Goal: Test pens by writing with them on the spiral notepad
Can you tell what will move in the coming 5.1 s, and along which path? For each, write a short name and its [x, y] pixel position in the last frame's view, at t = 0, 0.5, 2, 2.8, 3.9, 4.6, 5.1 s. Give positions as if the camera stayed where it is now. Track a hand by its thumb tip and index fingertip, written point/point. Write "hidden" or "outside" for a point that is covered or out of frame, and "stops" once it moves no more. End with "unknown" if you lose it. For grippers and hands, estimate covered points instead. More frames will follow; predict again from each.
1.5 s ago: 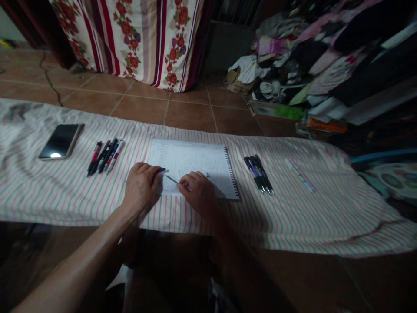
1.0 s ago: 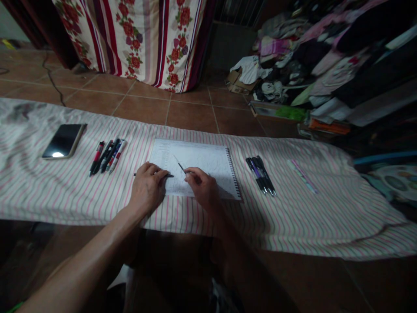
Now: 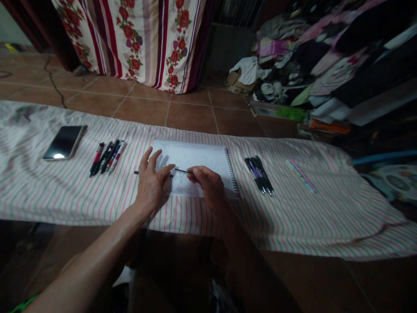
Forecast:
black pen barrel: [153, 174] [154, 174] [167, 172] [169, 173] [170, 173] [171, 173] [175, 175]
thin ink refill: [186, 171] [194, 170] [216, 164] [216, 165] [216, 165] [213, 166] [199, 169]
left hand: [168, 171]/[175, 166] [177, 174]/[180, 173] [171, 174]/[177, 171] [175, 174]/[180, 172] [175, 174]/[180, 172] [177, 174]/[181, 173] [182, 175]/[188, 173]
right hand: [195, 169]/[188, 171] [197, 167]/[192, 167] [218, 161]/[213, 161] [217, 161]/[212, 163] [218, 162]/[213, 163] [215, 163]/[209, 163] [196, 170]/[192, 166]

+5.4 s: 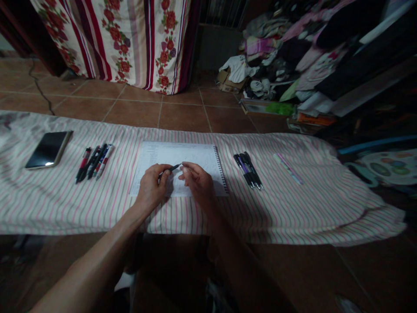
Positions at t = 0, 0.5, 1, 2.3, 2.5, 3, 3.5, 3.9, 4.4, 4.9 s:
small pen tip cone: hidden [198, 174] [195, 172] [188, 169] [189, 169] [191, 168] [189, 169] [189, 170] stops
left hand: [168, 172]/[172, 170] [165, 171]/[169, 168] [161, 170]/[164, 167] [174, 176]/[178, 173] [174, 176]/[179, 173] [175, 176]/[179, 173] [175, 177]/[179, 174] [175, 177]/[179, 174] [175, 177]/[180, 174] [177, 178]/[182, 173]
right hand: [185, 168]/[181, 164] [199, 171]/[198, 168] [195, 172]/[193, 169] [191, 167]/[189, 165] [192, 166]/[189, 165] [194, 166]/[191, 164] [194, 166]/[191, 165] [191, 168]/[189, 166] [189, 169]/[187, 168] [188, 171]/[186, 171]

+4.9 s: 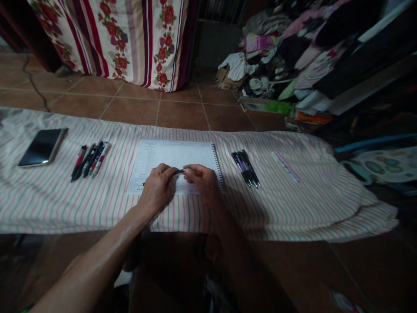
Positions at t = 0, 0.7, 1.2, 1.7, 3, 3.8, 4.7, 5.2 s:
black pen barrel: [164, 177] [167, 176] [164, 176] [164, 176] [163, 175] [170, 171] [166, 164] [193, 155]
left hand: [174, 176]/[179, 171] [177, 177]/[181, 174] [174, 176]/[178, 173] [175, 177]/[180, 173] [173, 176]/[179, 172] [175, 175]/[179, 164] [159, 170]/[160, 164] [157, 178]/[162, 174]
right hand: [185, 169]/[183, 169] [195, 163]/[187, 174] [187, 175]/[185, 172] [187, 171]/[186, 177] [185, 176]/[182, 175] [189, 169]/[188, 171] [180, 166]/[179, 154] [182, 157]/[178, 153]

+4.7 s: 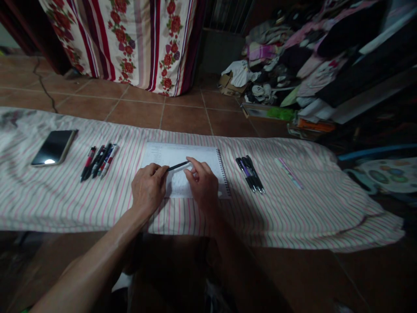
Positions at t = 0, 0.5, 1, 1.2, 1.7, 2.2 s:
black pen barrel: [173, 168] [200, 159] [185, 160] [181, 162] [170, 167] [165, 168]
left hand: [166, 173]/[167, 167] [166, 181]/[170, 178] [174, 201]/[178, 196] [172, 200]/[176, 195] [165, 197]/[166, 185] [155, 197]/[161, 196]
right hand: [186, 170]/[186, 158] [189, 161]/[185, 157] [170, 163]/[169, 164] [166, 167]/[165, 166] [154, 168]/[153, 165] [152, 169]/[150, 169]

